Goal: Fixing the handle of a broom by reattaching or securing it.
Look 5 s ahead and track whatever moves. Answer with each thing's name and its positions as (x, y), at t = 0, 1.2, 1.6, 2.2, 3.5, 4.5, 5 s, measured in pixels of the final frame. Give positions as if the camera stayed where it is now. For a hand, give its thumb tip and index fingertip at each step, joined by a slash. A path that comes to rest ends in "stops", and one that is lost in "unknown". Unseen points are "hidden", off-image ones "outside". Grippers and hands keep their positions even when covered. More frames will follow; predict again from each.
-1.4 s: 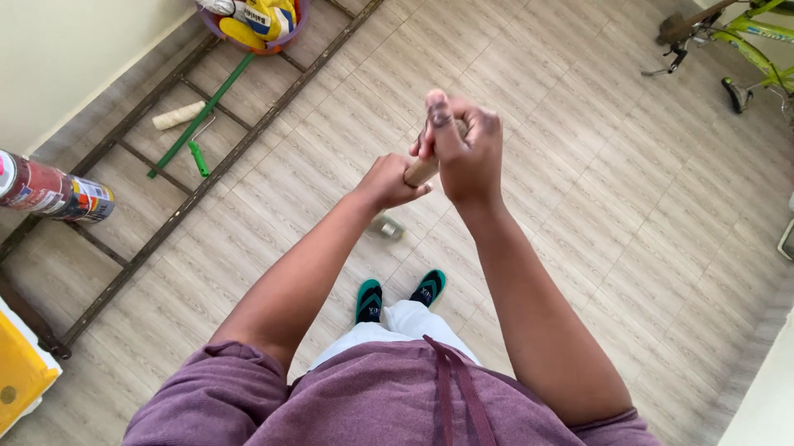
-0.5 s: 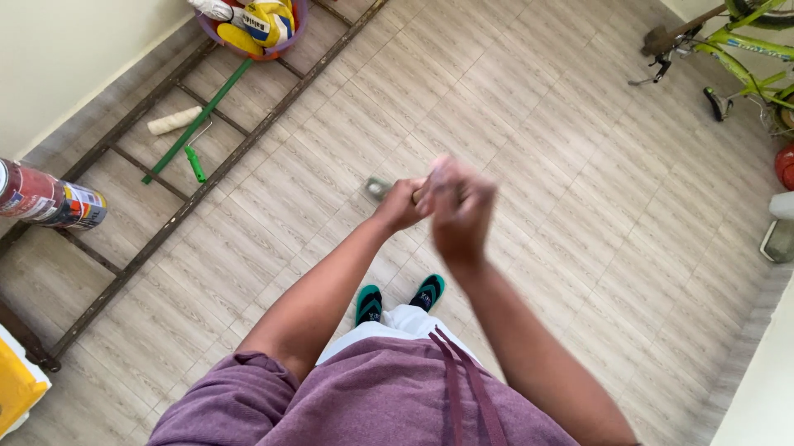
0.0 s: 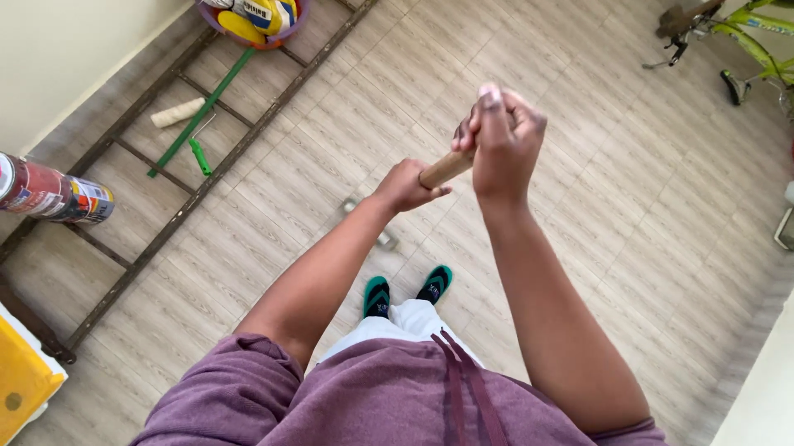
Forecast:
wooden-handled broom: (432, 177) (425, 188) (395, 245) (464, 277) (452, 344) (392, 377) (437, 369)
left hand: (450, 193)/(435, 187) (444, 184)/(443, 192) (406, 253)/(401, 246) (467, 266)/(459, 260) (459, 319)/(449, 315) (399, 366)/(392, 347) (452, 325)/(444, 317)
right hand: (484, 94)/(471, 132) (442, 161)/(437, 190) (465, 178)/(457, 206) (571, 247)/(547, 291) (533, 336)/(519, 373) (449, 331)/(446, 360) (492, 421)/(474, 435)

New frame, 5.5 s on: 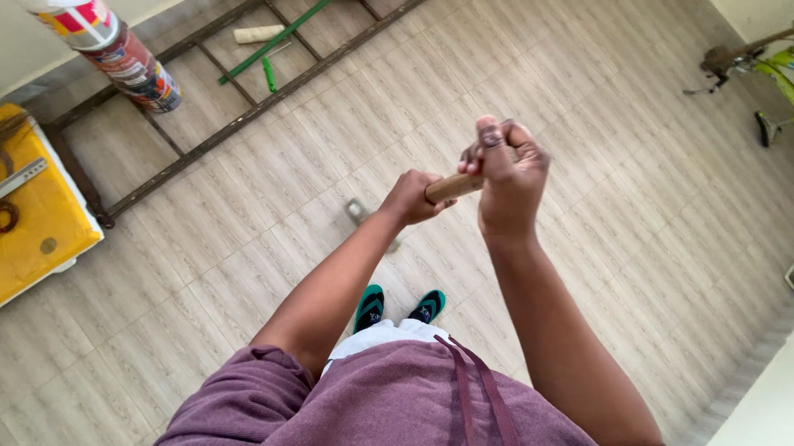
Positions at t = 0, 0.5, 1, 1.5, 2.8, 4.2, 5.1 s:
wooden-handled broom: (437, 192) (380, 200) (451, 104) (421, 98) (350, 83) (312, 75) (382, 118)
left hand: (451, 199)/(448, 189) (382, 208)/(377, 204) (461, 118)/(458, 114) (437, 126)/(426, 125) (372, 106)/(369, 100) (351, 83)/(339, 51) (396, 139)/(389, 131)
right hand: (482, 121)/(478, 151) (442, 123)/(441, 150) (475, 55)/(468, 82) outside/(462, 11) outside/(341, 31) outside/(288, 5) (421, 25)/(431, 32)

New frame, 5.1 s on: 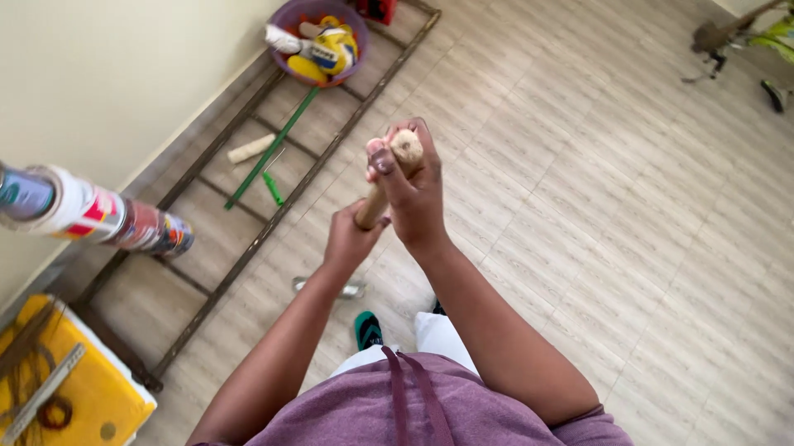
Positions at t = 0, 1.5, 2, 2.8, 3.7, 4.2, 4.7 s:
wooden-handled broom: (368, 216) outside outside outside outside outside outside
left hand: (389, 217)/(381, 210) outside outside outside outside outside outside
right hand: (376, 146)/(388, 145) outside outside outside outside outside outside

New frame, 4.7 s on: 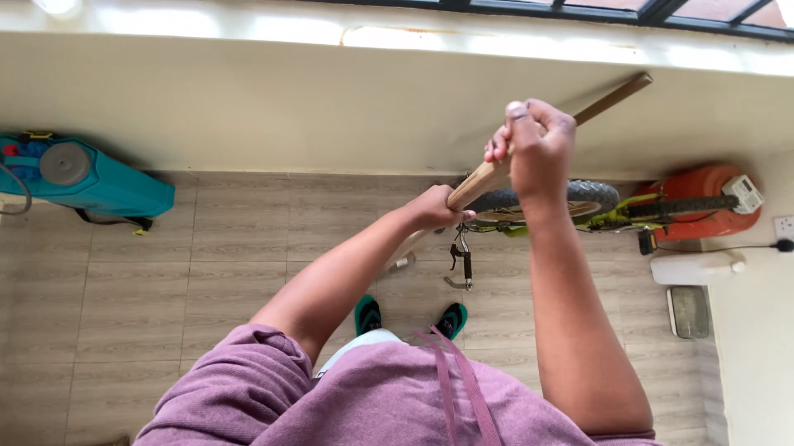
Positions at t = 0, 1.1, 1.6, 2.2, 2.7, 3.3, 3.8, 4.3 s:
wooden-handled broom: (459, 198) (468, 194) (441, 205) (382, 203) (406, 228) (289, 215) (363, 224) (368, 234)
left hand: (475, 218)/(454, 220) (476, 206)/(469, 200) (454, 215)/(439, 219) (396, 211)/(395, 202) (425, 237)/(413, 238) (318, 217)/(306, 208) (394, 227)/(386, 231) (397, 233)/(389, 238)
right hand: (513, 106)/(508, 137) (536, 144)/(521, 169) (494, 117)/(482, 151) (429, 160)/(425, 187) (426, 151)/(428, 182) (298, 204)/(301, 221) (371, 154)/(379, 184) (374, 173)/(382, 200)

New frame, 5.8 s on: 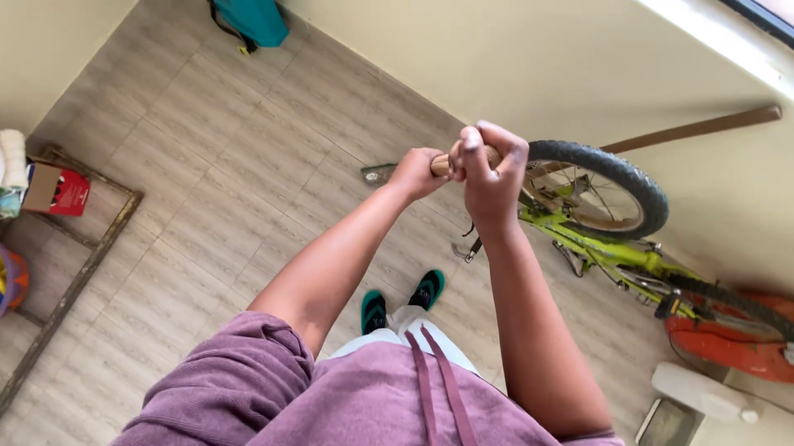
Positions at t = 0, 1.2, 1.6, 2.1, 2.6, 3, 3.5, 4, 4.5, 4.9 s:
wooden-handled broom: (440, 165) (493, 199) (484, 229) (454, 252) (425, 279) (395, 302) (382, 314) (385, 321) (379, 315) (362, 344)
left hand: (451, 176)/(447, 168) (501, 215)/(493, 196) (493, 242)/(489, 229) (468, 254)/(464, 241) (442, 268)/(440, 249) (420, 283)/(410, 255) (412, 296)/(405, 285) (415, 301)/(411, 292) (411, 292)/(405, 287) (388, 333)/(380, 321)
right hand: (467, 127)/(471, 160) (543, 167)/(527, 194) (566, 166)/(547, 192) (508, 203)/(493, 219) (457, 272)/(440, 270) (391, 333)/(399, 351) (392, 321)/(401, 348) (420, 306)/(425, 335) (363, 340)/(361, 358) (399, 301)/(396, 323)

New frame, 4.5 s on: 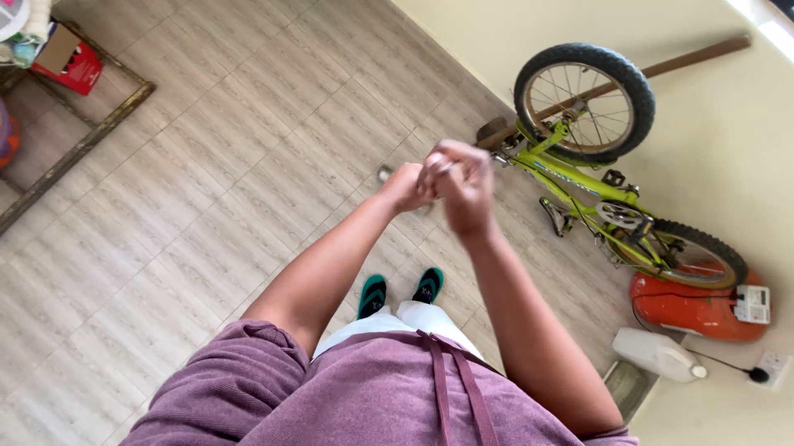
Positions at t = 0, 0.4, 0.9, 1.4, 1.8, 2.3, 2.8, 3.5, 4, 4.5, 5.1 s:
wooden-handled broom: (422, 187) (396, 218) (429, 194) (425, 181) (392, 239) (413, 177) (414, 160) (382, 251) (463, 220) (530, 252) (442, 274)
left hand: (439, 195)/(432, 192) (409, 229)/(401, 222) (438, 201)/(442, 192) (440, 192)/(436, 190) (400, 253)/(390, 249) (429, 187)/(428, 183) (434, 170)/(431, 165) (383, 262)/(385, 255) (465, 220)/(463, 210) (541, 254)/(538, 241) (446, 278)/(440, 267)
right hand: (437, 159)/(428, 180) (461, 151)/(454, 171) (510, 122)/(490, 164) (455, 133)/(436, 165) (461, 174)/(454, 193) (471, 114)/(456, 151) (472, 84)/(455, 126) (441, 195)/(436, 216) (554, 175)/(543, 210) (569, 248)/(556, 269) (521, 226)/(509, 248)

